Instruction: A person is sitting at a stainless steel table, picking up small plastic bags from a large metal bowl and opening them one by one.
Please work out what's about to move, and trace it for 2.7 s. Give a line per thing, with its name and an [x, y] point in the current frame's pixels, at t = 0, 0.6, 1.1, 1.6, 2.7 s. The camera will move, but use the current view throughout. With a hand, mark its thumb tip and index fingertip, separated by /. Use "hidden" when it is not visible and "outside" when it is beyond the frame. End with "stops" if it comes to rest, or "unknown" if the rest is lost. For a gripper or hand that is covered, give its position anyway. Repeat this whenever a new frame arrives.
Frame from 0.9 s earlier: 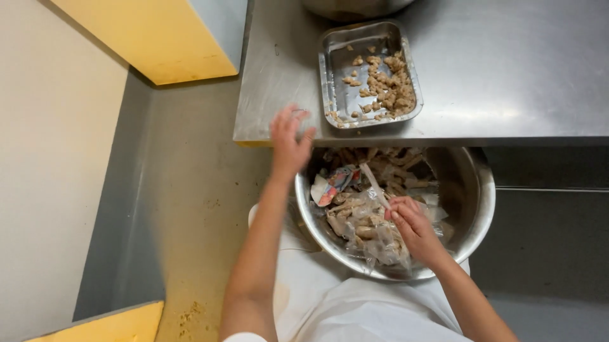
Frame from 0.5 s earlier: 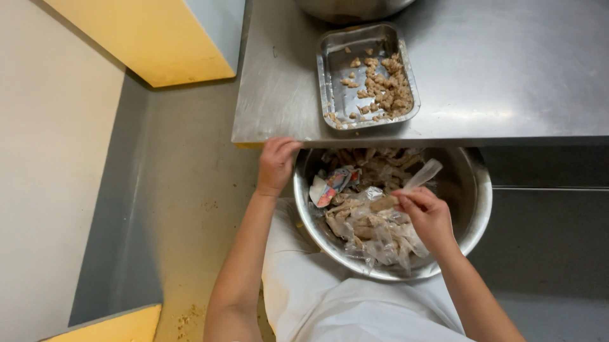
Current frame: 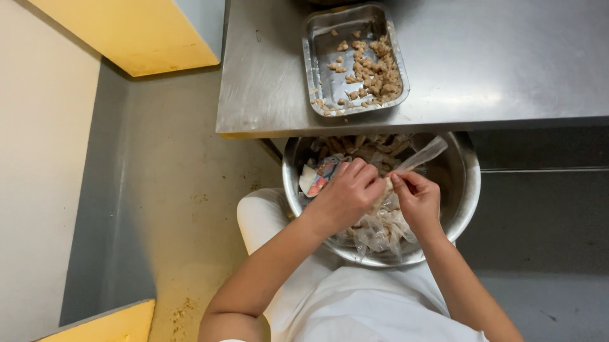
small clear plastic bag of meat filling: [394, 178] [399, 181] [379, 183] [385, 194] [394, 173]
small metal safety pin: hidden [305, 117] [285, 112] hidden hidden
left hand: [375, 184]/[371, 191] [301, 118]/[313, 119] [386, 173]/[393, 165] [305, 129]/[303, 112] [302, 112]/[305, 111]
right hand: [391, 176]/[388, 175] [398, 176]/[393, 184] [380, 188]/[372, 188] [376, 199]/[373, 201] [389, 181]/[382, 185]

